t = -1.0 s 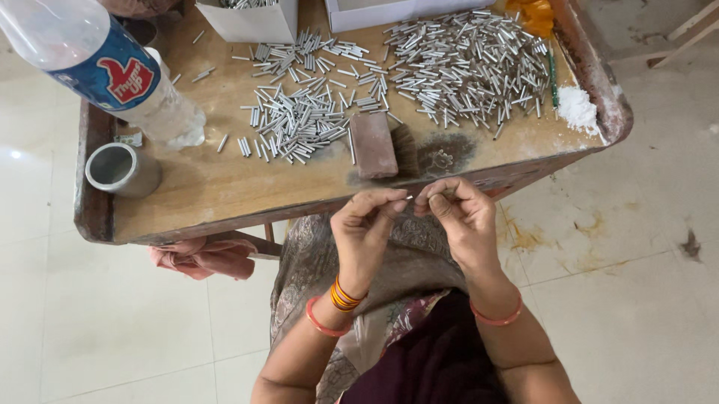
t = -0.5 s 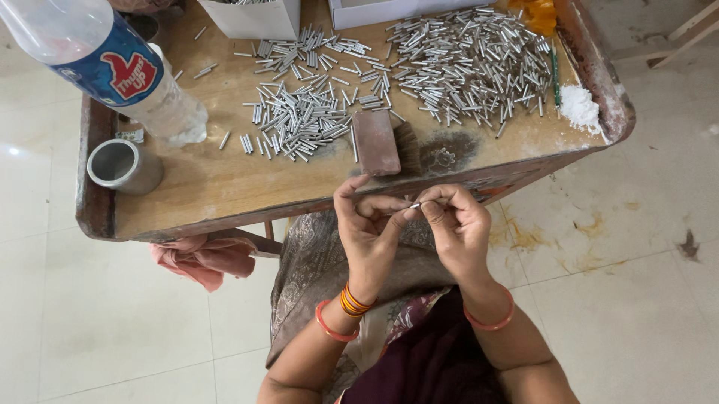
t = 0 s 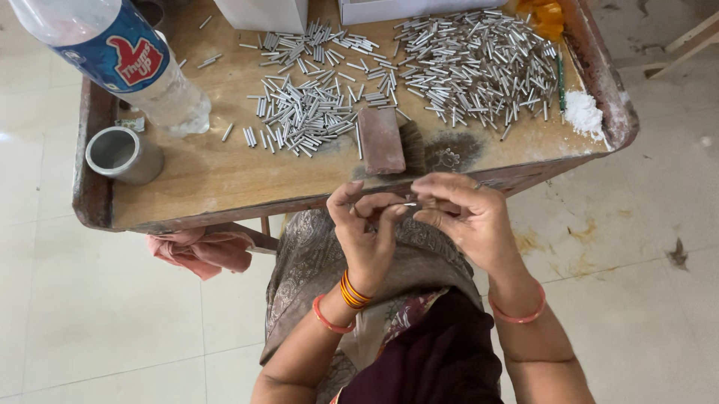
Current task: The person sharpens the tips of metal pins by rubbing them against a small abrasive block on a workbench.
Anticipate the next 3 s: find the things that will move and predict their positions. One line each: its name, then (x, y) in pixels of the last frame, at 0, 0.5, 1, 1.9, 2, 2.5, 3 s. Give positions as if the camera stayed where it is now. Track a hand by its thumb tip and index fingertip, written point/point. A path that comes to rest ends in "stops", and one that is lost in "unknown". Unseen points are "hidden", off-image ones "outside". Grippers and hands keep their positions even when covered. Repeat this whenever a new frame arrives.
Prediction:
small silver metal pin: (411, 205) (406, 210) (400, 213) (429, 170) hidden hidden hidden
left hand: (398, 204)/(361, 186) (395, 213)/(353, 185) (389, 214)/(351, 193) (414, 206)/(374, 165) (409, 195)/(387, 126) (421, 186)/(396, 93) (417, 177)/(391, 111)
right hand: (421, 211)/(424, 185) (412, 216)/(412, 202) (407, 222)/(405, 199) (434, 170)/(440, 153) (456, 145)/(472, 116) (454, 156)/(444, 112) (450, 135)/(442, 106)

